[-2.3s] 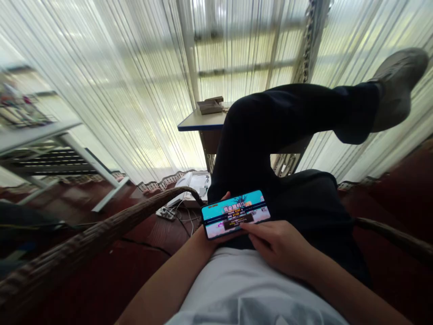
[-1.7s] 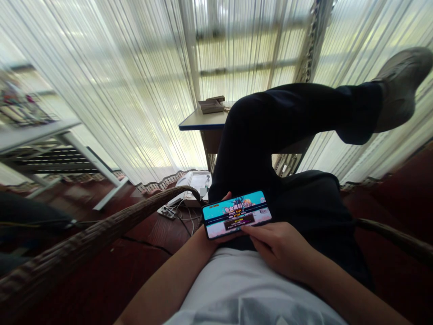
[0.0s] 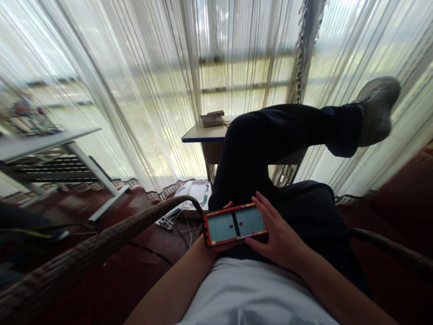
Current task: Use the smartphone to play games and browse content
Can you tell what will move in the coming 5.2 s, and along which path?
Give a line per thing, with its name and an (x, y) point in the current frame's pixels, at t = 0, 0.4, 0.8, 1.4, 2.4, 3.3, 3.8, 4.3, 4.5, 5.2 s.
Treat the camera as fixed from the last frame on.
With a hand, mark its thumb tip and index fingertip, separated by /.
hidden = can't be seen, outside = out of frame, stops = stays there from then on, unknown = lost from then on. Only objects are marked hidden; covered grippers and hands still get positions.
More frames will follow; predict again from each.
left hand: (231, 205)/(250, 212) (231, 206)/(252, 214) (231, 205)/(252, 214) (230, 204)/(252, 214) (227, 203)/(249, 216) (227, 205)/(252, 216) (233, 227)/(240, 206) (229, 209)/(250, 217) (229, 203)/(254, 218) (229, 205)/(250, 213)
right hand: (251, 240)/(254, 201) (251, 233)/(252, 204) (253, 229)/(254, 201) (256, 229)/(255, 206) (229, 273)/(212, 248) (254, 252)/(241, 248) (253, 249)/(239, 236) (256, 250)/(242, 246) (259, 247)/(247, 243) (259, 232)/(252, 216)

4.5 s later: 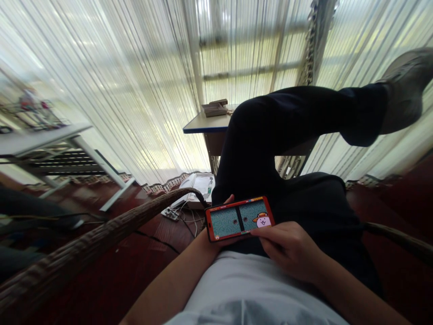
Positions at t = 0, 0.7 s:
right hand: (264, 239)/(251, 235) (264, 225)/(257, 208)

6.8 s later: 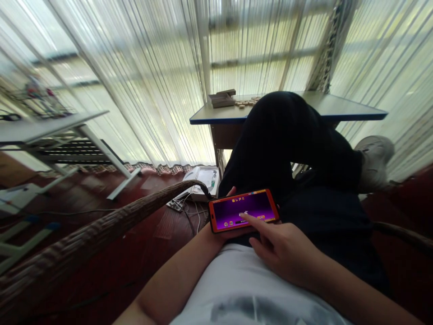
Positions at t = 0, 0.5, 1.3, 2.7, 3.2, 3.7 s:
right hand: (254, 240)/(241, 214) (250, 243)/(235, 225) (250, 244)/(237, 222) (243, 251)/(220, 232) (248, 247)/(226, 233) (245, 243)/(233, 207)

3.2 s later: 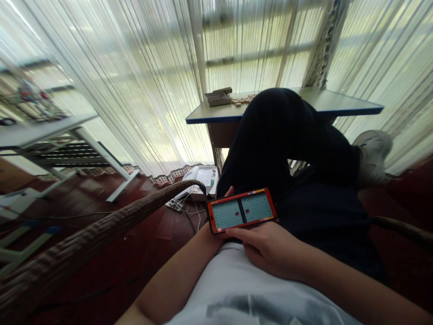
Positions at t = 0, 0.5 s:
right hand: (246, 245)/(224, 232) (244, 241)/(230, 206)

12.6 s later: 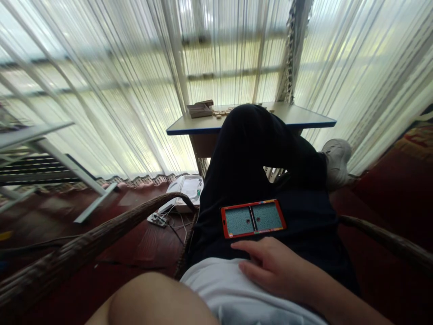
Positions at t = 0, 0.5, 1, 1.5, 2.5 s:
right hand: (245, 266)/(232, 249) (247, 249)/(239, 224) (254, 244)/(242, 225) (280, 224)/(272, 216) (276, 228)/(267, 219)

